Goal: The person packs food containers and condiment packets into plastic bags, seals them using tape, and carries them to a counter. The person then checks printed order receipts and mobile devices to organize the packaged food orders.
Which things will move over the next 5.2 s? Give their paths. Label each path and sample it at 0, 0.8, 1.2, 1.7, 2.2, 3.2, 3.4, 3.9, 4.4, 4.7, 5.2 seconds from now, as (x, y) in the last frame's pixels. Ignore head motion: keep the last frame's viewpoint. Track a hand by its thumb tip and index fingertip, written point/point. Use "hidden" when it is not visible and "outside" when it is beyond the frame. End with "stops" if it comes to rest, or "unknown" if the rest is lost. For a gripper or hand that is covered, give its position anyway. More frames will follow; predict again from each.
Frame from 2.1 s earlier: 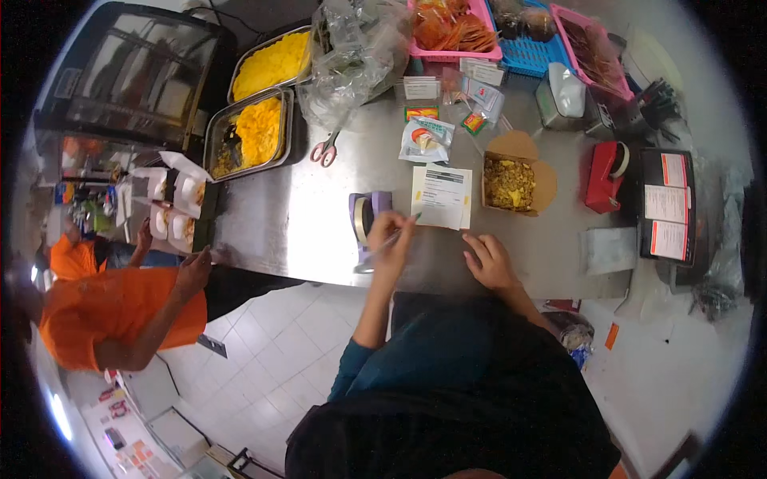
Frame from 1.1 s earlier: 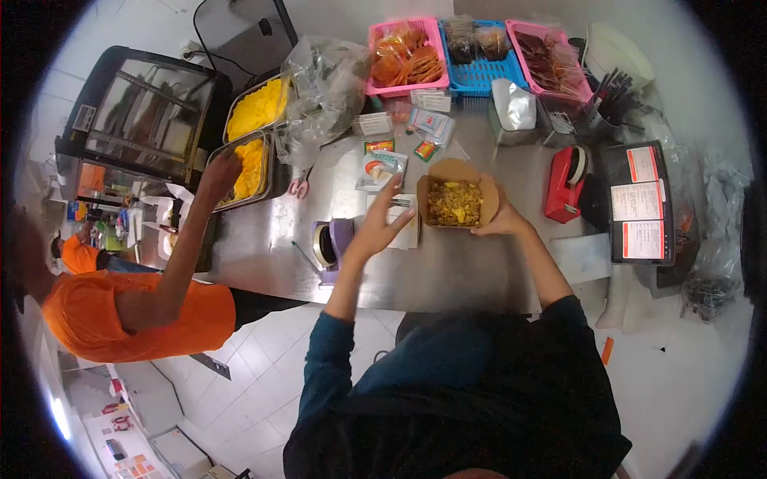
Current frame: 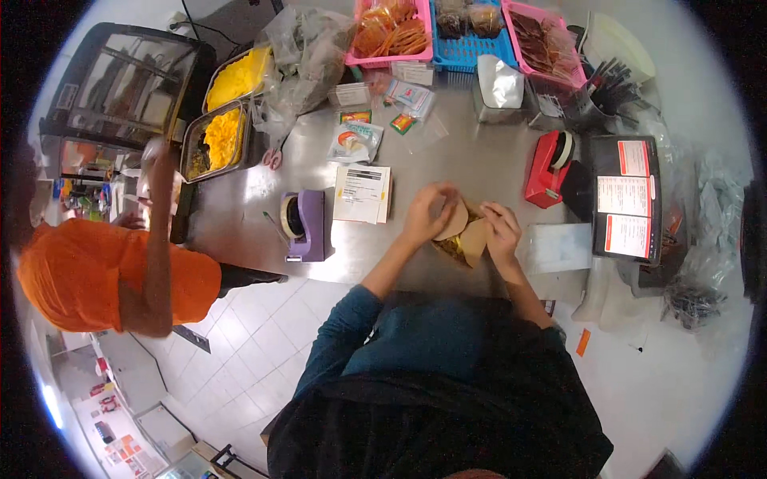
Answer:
brown paper food box: (463, 234) (461, 237) (464, 235) (462, 236) (459, 236) (458, 229) (456, 229) (482, 220) (479, 222) (476, 223) (473, 224)
white box with order label: (362, 194) (362, 194) (362, 194) (362, 194) (362, 194) (362, 194) (362, 195) (453, 216) (451, 219) (460, 247) (460, 247)
white and teal snack packet: (356, 143) (356, 143) (356, 143) (356, 143) (356, 143) (356, 143) (356, 143) (356, 143) (393, 137) (473, 218) (452, 214)
left hand: (453, 204)/(457, 197) (430, 223)/(434, 220) (447, 231)/(447, 217) (442, 222)/(439, 223) (455, 222)/(448, 217) (454, 229)/(454, 209) (391, 226)/(403, 170) (438, 244)/(464, 188) (394, 142)/(395, 116) (462, 243)/(487, 205) (595, 333)/(607, 320)
right hand: (485, 213)/(486, 204) (463, 219)/(459, 203) (456, 212)/(458, 207) (452, 210)/(451, 204) (452, 207)/(452, 202) (459, 198)/(462, 191) (470, 248)/(465, 201) (465, 250)/(493, 183) (477, 248)/(480, 200) (489, 265)/(509, 211) (642, 296)/(640, 296)

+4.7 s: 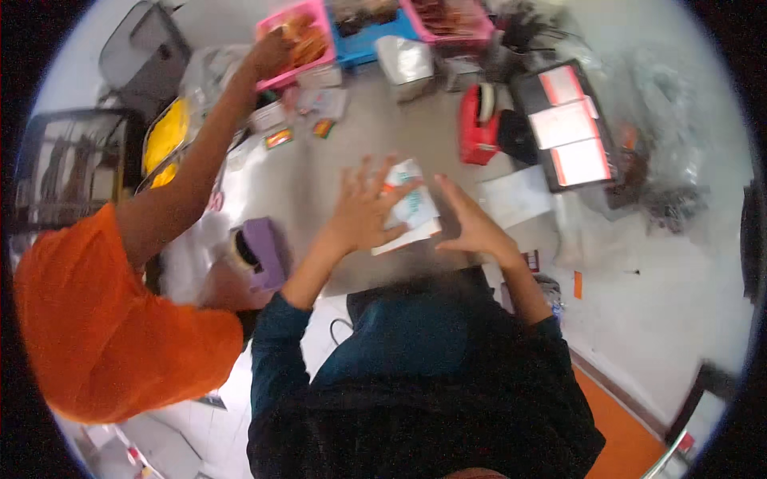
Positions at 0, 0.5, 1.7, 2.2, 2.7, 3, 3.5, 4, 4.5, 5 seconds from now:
white and teal snack packet: (405, 198) (386, 199) stops
clear plastic carrier bag: hidden (587, 225) (673, 273) (579, 243) (496, 285) (491, 297) (526, 302) (565, 265) (553, 232) (550, 237)
left hand: (404, 226)/(414, 180) (576, 270)/(585, 254) (611, 279)/(635, 252) (503, 256)/(488, 242) (439, 323)/(424, 313) (438, 321)/(418, 309) (389, 307)/(371, 314) (497, 256)/(495, 245) (499, 235)/(497, 232) (495, 243)/(491, 225)
right hand: (439, 238)/(440, 179) (616, 219)/(615, 220) (697, 293)/(710, 271) (612, 245)/(646, 217) (526, 114)/(545, 86) (525, 138)/(537, 124) (611, 256)/(603, 266) (616, 238)/(619, 232) (694, 159)/(692, 155) (737, 280)/(742, 272)

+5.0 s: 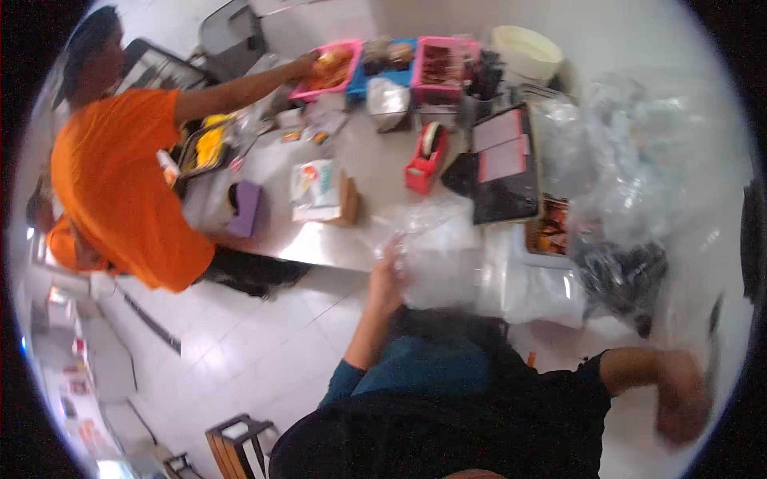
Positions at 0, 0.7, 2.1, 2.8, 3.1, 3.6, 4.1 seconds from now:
white box with order label: (319, 207) (319, 207) (319, 229) (347, 262) (340, 265) (336, 244) (328, 244)
white and teal snack packet: (314, 186) (314, 186) (308, 190) (338, 234) (329, 240) (329, 218) (324, 226)
clear plastic carrier bag: (425, 251) (341, 247) (301, 243) (305, 217) (309, 240) (321, 230) (297, 218)
left hand: (381, 247)/(392, 238) (330, 280)/(337, 256) (293, 195)/(302, 196) (295, 200)/(311, 191) (291, 293)/(291, 269) (334, 262)/(337, 209) (349, 253)/(346, 225)
right hand: (707, 361)/(717, 349) (374, 282)/(361, 267) (309, 177)/(314, 190) (336, 232)/(345, 222) (331, 233)/(351, 218) (340, 230)/(351, 205) (315, 173)/(318, 145)

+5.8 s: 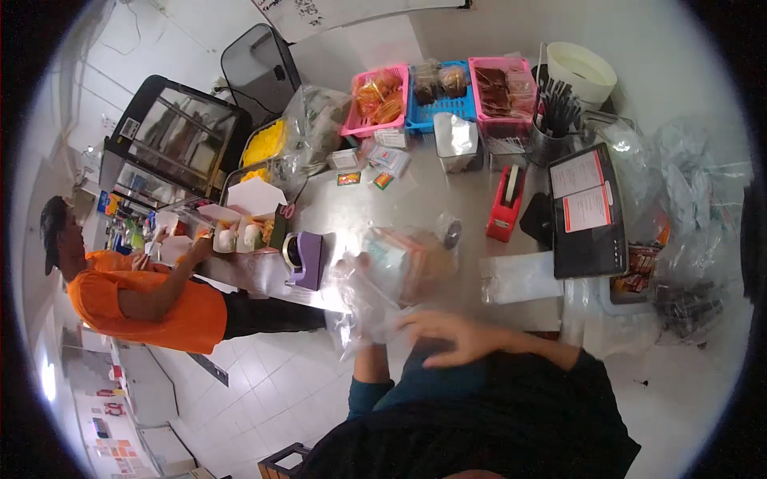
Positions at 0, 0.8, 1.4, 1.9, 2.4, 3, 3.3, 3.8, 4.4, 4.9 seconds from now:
white and teal snack packet: (386, 257) (395, 255) (401, 254) (403, 234) (415, 245) stops
clear plastic carrier bag: (389, 281) (405, 281) (419, 273) (418, 269) (416, 226) (409, 218) (410, 217) (406, 219) (423, 203) (408, 235)
thin white tie: hidden hidden (497, 145) (423, 183) (417, 236) (405, 227) (404, 228) (401, 227) hidden hidden
left hand: (355, 279)/(351, 266) (403, 254)/(399, 238) (419, 290)/(422, 273) (398, 249)/(398, 239) (406, 224)/(399, 217) (399, 225)/(395, 216) (401, 225)/(395, 217) (398, 226)/(384, 219) (448, 317)/(455, 309) (495, 226)/(499, 229)
right hand: (420, 366)/(395, 346) (443, 283)/(438, 275) (493, 139)/(493, 136) (441, 173)/(444, 167) (426, 244)/(425, 239) (417, 229)/(411, 221) (415, 228)/(411, 221) (414, 228)/(410, 222) (418, 214)/(435, 193) (476, 286)/(481, 262)

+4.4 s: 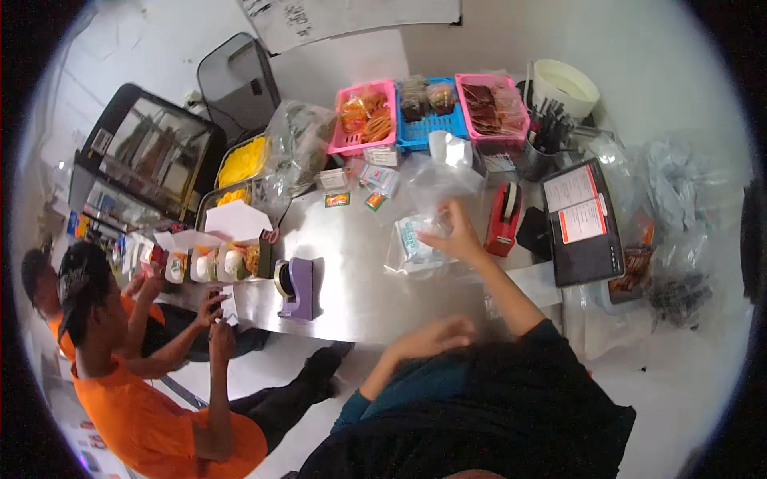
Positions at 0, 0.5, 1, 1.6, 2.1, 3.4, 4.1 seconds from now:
white and teal snack packet: (421, 241) (421, 241) (421, 241) (421, 241) (405, 344) outside outside
clear plastic carrier bag: (429, 222) (421, 255) (421, 255) (421, 255) (390, 340) outside hidden
left hand: (462, 333)/(469, 325) (494, 239)/(497, 242) (488, 223)/(472, 210) (474, 255)/(466, 244) (413, 403)/(397, 401) outside unknown
right hand: (425, 233)/(440, 211) (489, 300)/(493, 277) (516, 325)/(515, 311) (464, 272)/(460, 244) (405, 322)/(391, 313) outside outside

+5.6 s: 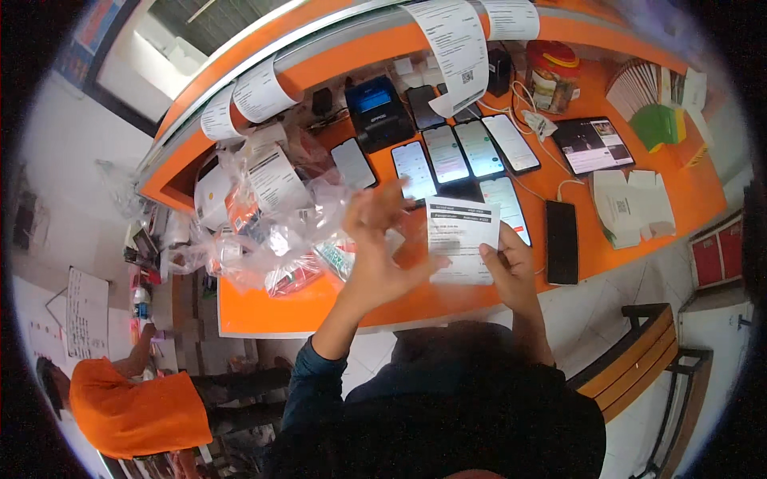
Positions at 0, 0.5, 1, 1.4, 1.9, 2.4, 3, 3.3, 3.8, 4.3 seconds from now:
white and teal snack packet: (339, 254) (339, 254) (339, 254) (339, 254) (345, 256) (353, 243) hidden hidden hidden hidden
strip of clear tape: hidden (387, 239) (346, 251) (376, 309) hidden hidden hidden hidden hidden hidden
printed order receipt: (463, 241) (451, 249) (392, 248) (397, 258) (393, 254) (394, 239) hidden hidden hidden hidden
left hand: (425, 232)/(371, 187) (371, 232)/(323, 206) (335, 242)/(287, 233) (361, 314)/(366, 313) (386, 273)/(383, 271) (364, 280)/(356, 286) (242, 348)/(245, 346) (199, 307)/(203, 308) (222, 270)/(225, 270) (183, 215)/(177, 211)
right hand: (482, 242)/(476, 218) (470, 252)/(467, 219) (402, 251)/(398, 234) (406, 252)/(405, 235) (404, 253)/(412, 234) (411, 237)/(426, 219) (248, 299)/(236, 290) (175, 325)/(167, 324) (130, 283)/(129, 285) (162, 211)/(166, 211)

